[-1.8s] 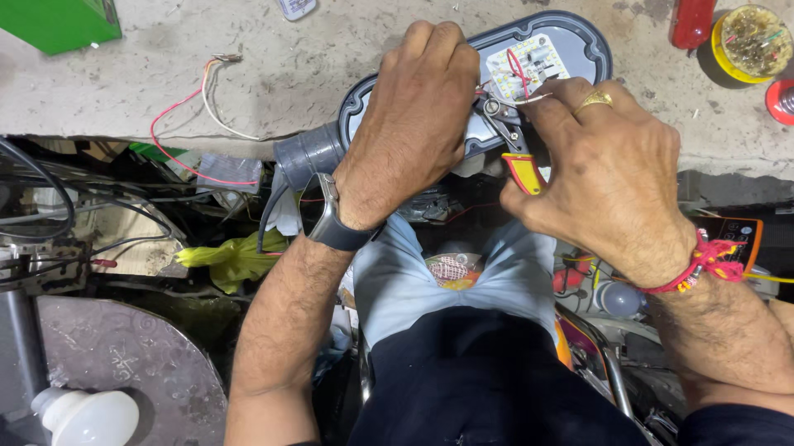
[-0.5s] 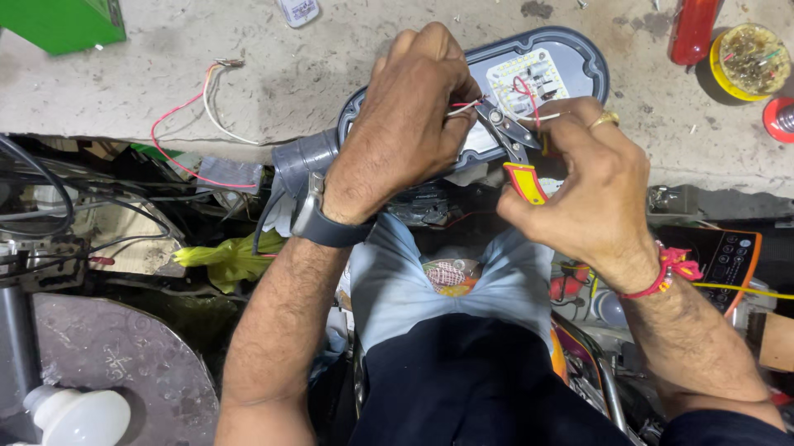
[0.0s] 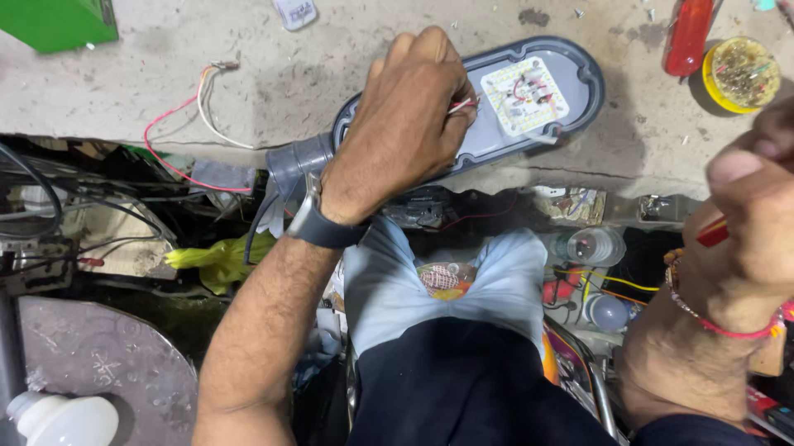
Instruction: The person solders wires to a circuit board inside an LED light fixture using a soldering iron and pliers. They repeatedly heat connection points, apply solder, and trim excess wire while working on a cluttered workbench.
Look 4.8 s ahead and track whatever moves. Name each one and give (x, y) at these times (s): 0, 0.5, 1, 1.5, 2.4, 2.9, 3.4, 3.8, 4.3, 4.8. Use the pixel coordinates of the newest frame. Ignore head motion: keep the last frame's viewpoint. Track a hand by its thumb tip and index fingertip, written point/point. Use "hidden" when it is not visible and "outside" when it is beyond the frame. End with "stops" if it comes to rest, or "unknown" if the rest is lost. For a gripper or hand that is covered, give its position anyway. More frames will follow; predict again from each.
yellow and red handled pliers: (716, 232) (663, 46) (672, 42) (681, 41) stops
short white LED board wire: (524, 133) (524, 133) (524, 133) (524, 133) (480, 130) (477, 122) (478, 100) (485, 106) (477, 107) (484, 103)
left hand: (466, 111)/(460, 99) (448, 128)/(451, 69) (414, 81)/(422, 53) (429, 125)/(432, 112) (447, 171)/(474, 147) (453, 163)/(475, 135) (462, 162)/(473, 135) (454, 157)/(470, 130) (439, 162)/(465, 136) (467, 163)/(467, 143)
right hand: (693, 191)/(735, 131) (645, 95)/(701, 35) (643, 126)/(674, 87) (540, 172)/(572, 140) (496, 164)/(498, 153) (484, 159)/(491, 149) (484, 156)/(490, 150) (505, 155)/(510, 139) (484, 149)/(486, 141) (488, 143)/(505, 146)

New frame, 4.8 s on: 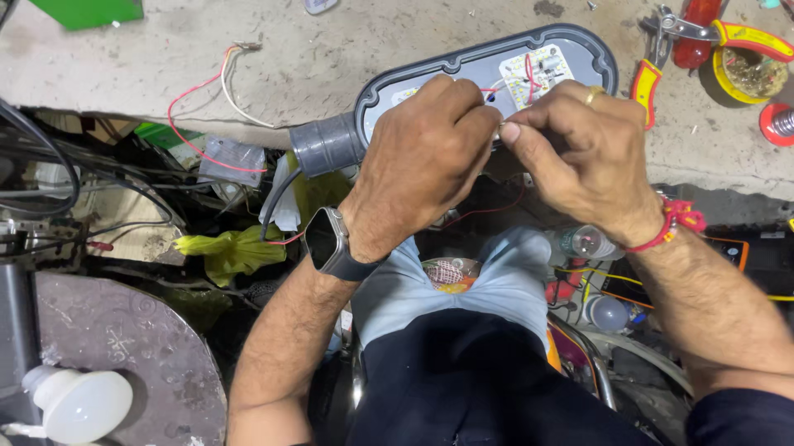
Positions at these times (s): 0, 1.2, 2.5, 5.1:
left hand: (489, 143)/(491, 124) (494, 145)/(491, 120) (493, 143)/(490, 121) (429, 209)/(418, 202)
right hand: (508, 128)/(524, 130) (509, 139)/(525, 116) (543, 127)/(526, 111) unknown

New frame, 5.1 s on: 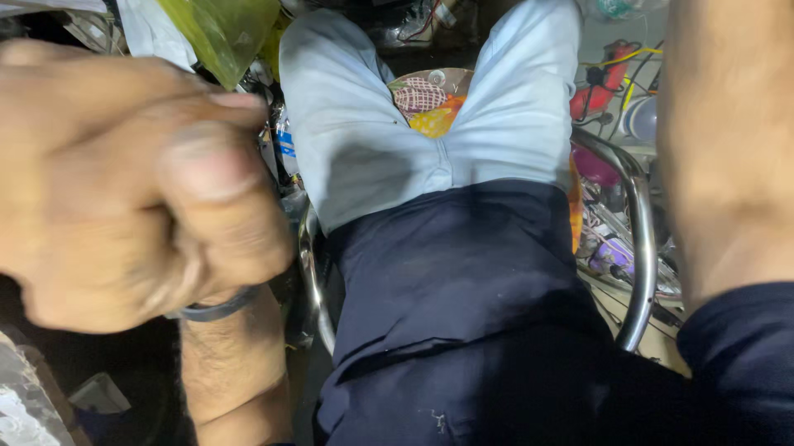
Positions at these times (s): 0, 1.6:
left hand: (276, 99)/(256, 88) (512, 57)/(516, 28)

